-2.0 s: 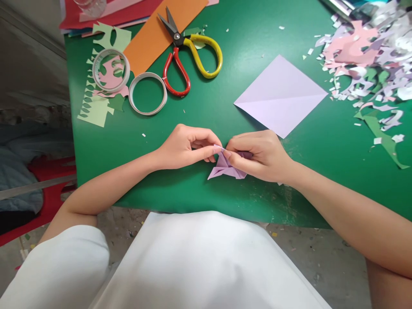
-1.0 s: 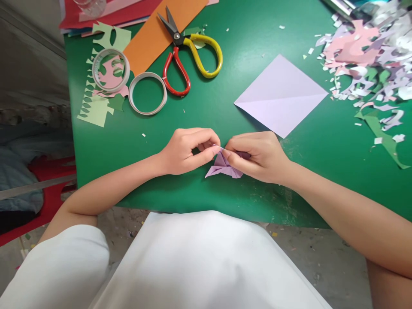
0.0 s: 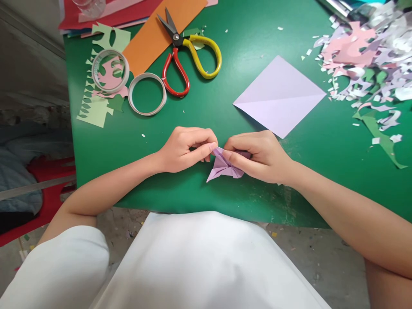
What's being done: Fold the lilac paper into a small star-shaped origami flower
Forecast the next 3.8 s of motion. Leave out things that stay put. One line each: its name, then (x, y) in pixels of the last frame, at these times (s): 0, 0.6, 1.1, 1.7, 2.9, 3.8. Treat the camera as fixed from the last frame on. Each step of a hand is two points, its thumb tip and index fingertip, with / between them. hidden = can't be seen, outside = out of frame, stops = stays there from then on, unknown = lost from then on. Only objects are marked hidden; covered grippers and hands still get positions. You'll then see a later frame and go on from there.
left hand: (220, 144)/(212, 156) (227, 154)/(215, 155) (226, 155)/(216, 155) (220, 146)/(214, 153) (222, 146)/(211, 156) (223, 142)/(202, 149)
right hand: (222, 151)/(236, 163) (221, 148)/(225, 153) (223, 148)/(226, 155) (215, 153)/(222, 154) (212, 157)/(224, 161) (215, 158)/(224, 158)

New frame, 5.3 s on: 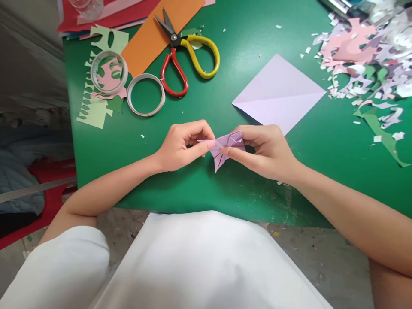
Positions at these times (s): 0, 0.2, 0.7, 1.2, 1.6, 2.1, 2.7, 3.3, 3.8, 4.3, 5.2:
folded lilac origami flower: (224, 148) (220, 150) (219, 148) (219, 148) (219, 148) (219, 148) (219, 149) (220, 152) (218, 150) (217, 148) (218, 155)
left hand: (219, 144)/(210, 147) (216, 151)/(219, 141) (211, 146)/(220, 136) (211, 147)/(221, 137) (212, 146)/(220, 136) (214, 147)/(220, 136) (212, 147)/(220, 137) (219, 153)/(213, 147) (213, 148)/(212, 145) (213, 143)/(219, 136) (219, 153)/(216, 145)

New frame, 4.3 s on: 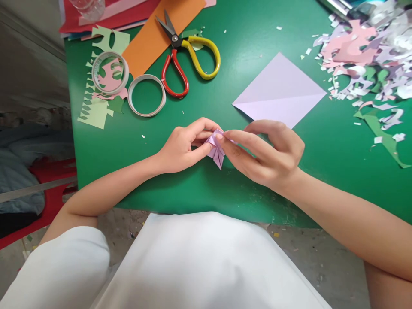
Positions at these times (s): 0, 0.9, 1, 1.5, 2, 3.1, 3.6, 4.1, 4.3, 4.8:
folded lilac origami flower: (217, 149) (218, 155) (218, 155) (219, 154) (219, 155) (220, 156) (218, 160) (218, 157) (219, 155) (223, 157)
left hand: (214, 144)/(220, 137) (220, 154)/(217, 146) (219, 153)/(216, 146) (225, 145)/(217, 147) (226, 144)/(215, 150) (218, 146)/(222, 150) (215, 147)/(219, 148) (212, 142)/(215, 145) (214, 143)/(215, 146) (217, 147)/(218, 149)
right hand: (224, 139)/(222, 144) (224, 139)/(224, 143) (223, 139)/(224, 141) (224, 137)/(228, 146) (226, 136)/(226, 146) (217, 152)/(226, 151) (217, 151)/(221, 146) (216, 151)/(223, 142) (214, 152)/(223, 149) (220, 149)/(234, 160)

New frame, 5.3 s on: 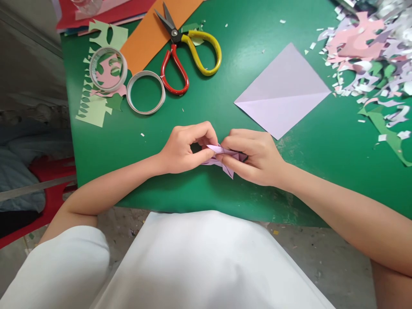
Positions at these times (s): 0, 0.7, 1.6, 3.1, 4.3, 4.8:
folded lilac origami flower: (224, 159) (224, 163) (227, 163) (226, 163) (222, 150) (224, 141)
left hand: (216, 148)/(212, 150) (226, 155)/(210, 153) (226, 161)/(215, 153) (223, 143)/(210, 151) (227, 145)/(210, 151) (226, 142)/(207, 144)
right hand: (219, 152)/(236, 162) (219, 156)/(231, 164) (223, 153)/(240, 162) (225, 147)/(234, 161) (217, 152)/(224, 143) (223, 143)/(224, 128)

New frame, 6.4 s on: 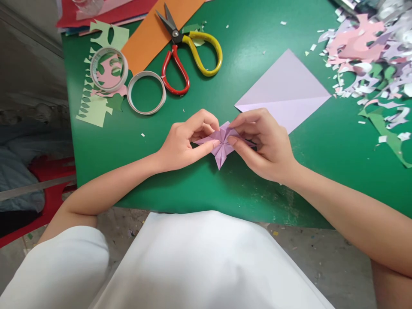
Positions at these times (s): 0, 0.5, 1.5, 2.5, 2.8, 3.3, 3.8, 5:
folded lilac origami flower: (223, 143) (219, 146) (222, 148) (219, 144) (220, 144) (220, 152) (221, 152) (218, 158)
left hand: (219, 143)/(216, 135) (213, 145)/(222, 135) (219, 147)/(224, 141) (217, 140)/(218, 128) (219, 139)/(222, 133) (226, 149)/(223, 141) (226, 153)/(219, 146) (221, 144)/(215, 152)
right hand: (228, 138)/(228, 129) (225, 141)/(222, 136) (230, 140)/(226, 139) (227, 136)/(220, 135) (224, 137)/(219, 141) (226, 138)/(220, 140) (227, 134)/(225, 142) (225, 137)/(227, 147)

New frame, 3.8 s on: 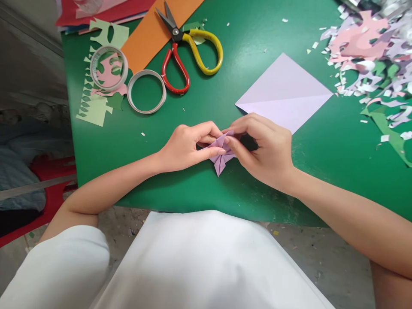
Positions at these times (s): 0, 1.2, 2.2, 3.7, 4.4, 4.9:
left hand: (226, 152)/(219, 145) (221, 144)/(215, 151) (220, 136)/(224, 128) (213, 137)/(216, 143) (218, 140)/(212, 144) (213, 139)/(218, 144)
right hand: (228, 134)/(225, 142) (225, 136)/(228, 147) (218, 144)/(229, 148) (219, 146)/(219, 142) (214, 147)/(221, 151) (220, 145)/(233, 154)

